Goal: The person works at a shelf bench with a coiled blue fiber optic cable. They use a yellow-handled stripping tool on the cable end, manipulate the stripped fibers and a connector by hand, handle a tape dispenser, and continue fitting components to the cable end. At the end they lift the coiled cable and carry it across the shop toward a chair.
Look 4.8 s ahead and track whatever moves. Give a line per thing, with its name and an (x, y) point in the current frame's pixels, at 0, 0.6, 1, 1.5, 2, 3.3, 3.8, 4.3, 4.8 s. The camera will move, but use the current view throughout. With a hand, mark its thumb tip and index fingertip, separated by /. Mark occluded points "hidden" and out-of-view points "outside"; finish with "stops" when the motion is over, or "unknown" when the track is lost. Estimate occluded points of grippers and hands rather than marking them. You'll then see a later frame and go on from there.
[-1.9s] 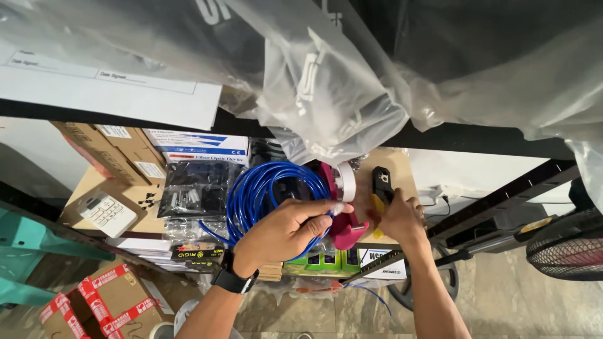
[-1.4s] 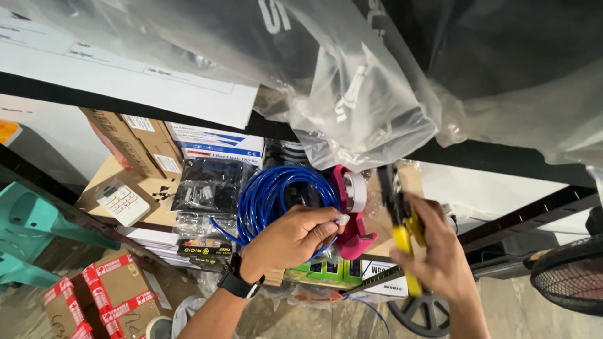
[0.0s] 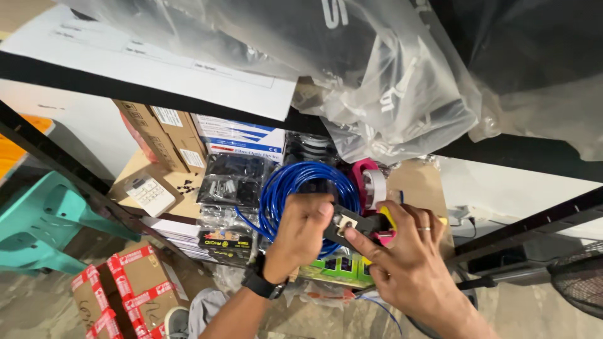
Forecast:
coiled blue cable: (309, 205) (301, 210) (301, 221) (301, 234) (302, 250) (324, 245) (346, 251) (314, 256) (299, 245)
yellow-handled crimping and stripping tool: (373, 224) (353, 225) (356, 240) (358, 249) (369, 257) (428, 224) (426, 217) (421, 226) (421, 226)
left hand: (329, 204)/(316, 219) (313, 210)/(303, 224) (315, 219)/(303, 235) (312, 237)/(301, 250) (324, 259)/(319, 262) (342, 268)/(352, 248) (339, 265)/(344, 249) (265, 268)/(270, 255) (212, 256)/(223, 241)
right hand: (376, 261)/(345, 234) (356, 259)/(326, 233) (370, 243)/(380, 199) (361, 257)/(371, 227) (380, 263)/(382, 240) (410, 232)/(449, 222) (405, 218)/(444, 213) (344, 242)/(349, 232) (253, 277)/(256, 266)

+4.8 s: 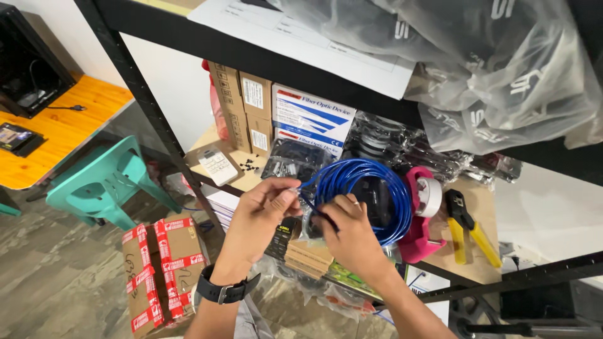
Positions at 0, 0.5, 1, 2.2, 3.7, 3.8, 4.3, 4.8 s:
coiled blue cable: (363, 201) (372, 195) (378, 200) (413, 205) (421, 199) (421, 198) (418, 197) (416, 201)
yellow-handled crimping and stripping tool: (464, 224) (464, 224) (464, 224) (504, 225) (500, 227) (499, 227) (491, 224) (459, 255)
left hand: (290, 193)/(298, 185) (287, 205)/(293, 196) (315, 203)/(303, 194) (460, 230)/(469, 219) (486, 219)/(487, 213) (485, 219)/(486, 213) (475, 219)/(475, 215) (432, 248)/(443, 245)
right hand: (316, 222)/(321, 213) (359, 215)/(364, 207) (371, 228)/(382, 221) (488, 241)/(522, 229) (481, 268)/(490, 223) (476, 264)/(486, 223) (467, 261)/(480, 223) (449, 282)/(461, 250)

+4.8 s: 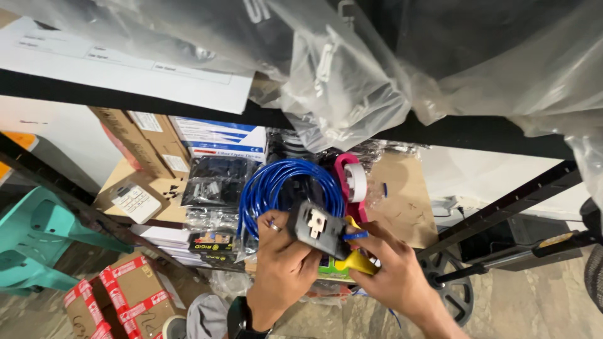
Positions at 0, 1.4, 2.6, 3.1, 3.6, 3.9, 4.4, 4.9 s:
coiled blue cable: (292, 201) (272, 214) (293, 212) (292, 211) (289, 213) (292, 213) (295, 207) (295, 203)
yellow-handled crimping and stripping tool: (343, 245) (301, 199) (398, 210) (402, 212) stops
left hand: (317, 245)/(322, 241) (274, 226)/(285, 220) (355, 239)/(355, 226) (334, 243)/(344, 240) (338, 252)/(342, 252) (339, 219)/(342, 214) (350, 214)/(361, 207) (356, 203)/(336, 217)
right hand: (353, 268)/(355, 235) (307, 229)/(321, 174) (377, 215)/(406, 210) (368, 233)/(365, 222) (352, 209)/(347, 220) (359, 231)/(361, 226) (357, 208)/(347, 201) (355, 179)/(356, 174)

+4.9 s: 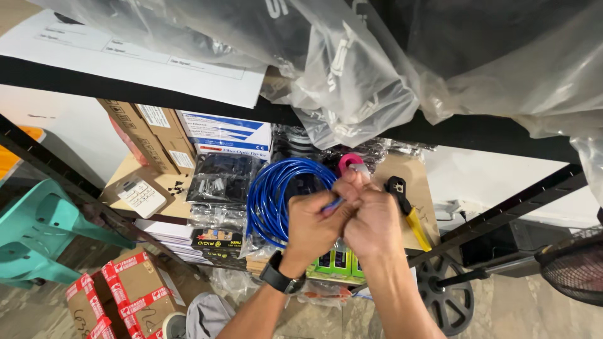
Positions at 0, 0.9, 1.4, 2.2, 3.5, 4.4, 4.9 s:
coiled blue cable: (295, 201) (306, 213) (308, 217) (307, 220) (297, 215) (292, 220) (290, 222)
left hand: (357, 202)/(336, 215) (357, 228)/(343, 200) (321, 249)/(304, 220) (357, 261)/(354, 217) (349, 250)/(343, 224) (339, 253)/(325, 223) (335, 248)/(321, 221)
right hand: (356, 177)/(357, 172) (402, 211)/(408, 207) (404, 214)/(411, 205) (368, 234)/(361, 216) (355, 226)/(343, 215) (349, 231)/(345, 214) (339, 239)/(339, 222)

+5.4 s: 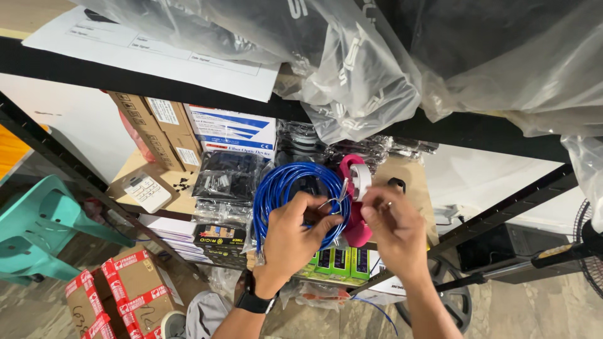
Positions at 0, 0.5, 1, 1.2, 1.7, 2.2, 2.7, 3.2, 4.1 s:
yellow-handled crimping and stripping tool: (398, 188) (398, 188) (401, 206) (403, 205) (418, 199) (385, 224) (359, 217) (348, 212) (400, 202)
left hand: (340, 218)/(323, 203) (350, 230)/(338, 210) (364, 222)/(361, 196) (373, 223)/(376, 204) (359, 216)/(362, 215) (360, 239)/(366, 222) (342, 229)/(347, 213) (338, 222)/(340, 213) (339, 221)/(345, 214)
right hand: (363, 208)/(366, 190) (355, 211)/(358, 204) (383, 219)/(417, 213) (375, 232)/(415, 214) (416, 234)/(409, 196) (395, 265)/(408, 191) (376, 264)/(383, 193) (365, 252)/(370, 199) (382, 218)/(411, 205)

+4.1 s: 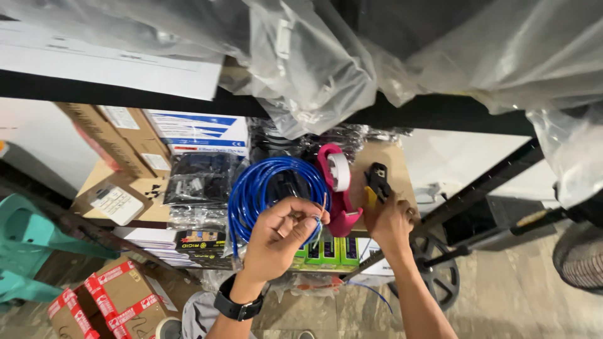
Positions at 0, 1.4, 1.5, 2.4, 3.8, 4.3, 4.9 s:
coiled blue cable: (279, 201) (325, 220) (327, 222) (291, 234) (271, 237) (270, 232) (265, 232)
yellow-handled crimping and stripping tool: (381, 190) (397, 195) stops
left hand: (313, 223)/(319, 214) (361, 277)/(363, 274) (367, 288)/(368, 285) (324, 333)/(325, 328) (309, 314)/(312, 314) (305, 319)/(298, 317) (291, 303)/(289, 298)
right hand: (364, 209)/(391, 192) (393, 263)/(402, 253) (401, 273)/(391, 268) (370, 295)/(378, 310) outside/(338, 337) (315, 291)/(315, 290) (312, 307)/(317, 303)

